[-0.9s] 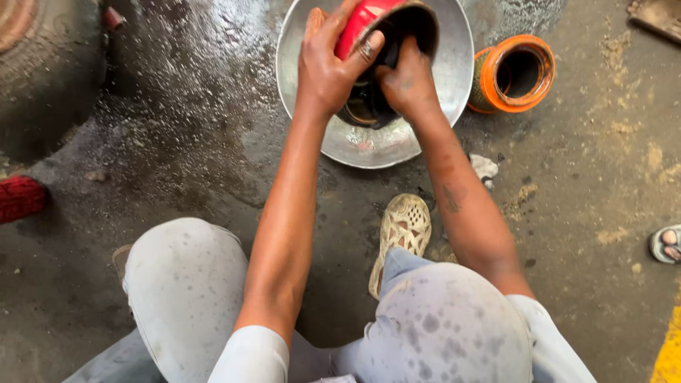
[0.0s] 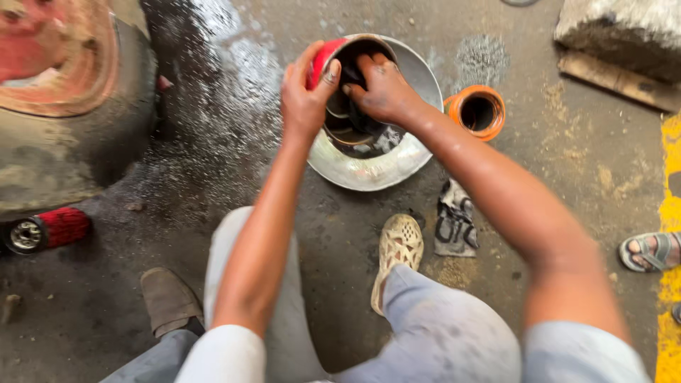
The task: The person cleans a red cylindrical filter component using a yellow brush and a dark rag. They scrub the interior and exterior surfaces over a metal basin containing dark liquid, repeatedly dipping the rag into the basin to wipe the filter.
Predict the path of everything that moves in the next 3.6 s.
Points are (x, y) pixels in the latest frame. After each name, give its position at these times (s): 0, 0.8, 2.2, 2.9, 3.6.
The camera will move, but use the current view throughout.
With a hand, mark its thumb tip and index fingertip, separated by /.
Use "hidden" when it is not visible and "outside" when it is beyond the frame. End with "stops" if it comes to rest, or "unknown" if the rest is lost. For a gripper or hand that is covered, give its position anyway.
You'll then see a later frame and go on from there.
red cylindrical filter housing: (349, 64) (342, 47) (359, 71) (359, 70) (345, 47)
dark wet rag: (360, 111) (349, 92) hidden hidden (356, 94)
left hand: (338, 66)/(319, 47) (330, 54)/(307, 27) (354, 80)/(336, 44) (359, 69)/(344, 45) (317, 51)/(304, 25)
right hand: (356, 90)/(361, 64) (357, 56)/(368, 58) (369, 81)/(371, 79) (366, 83)/(368, 73) (367, 65)/(375, 61)

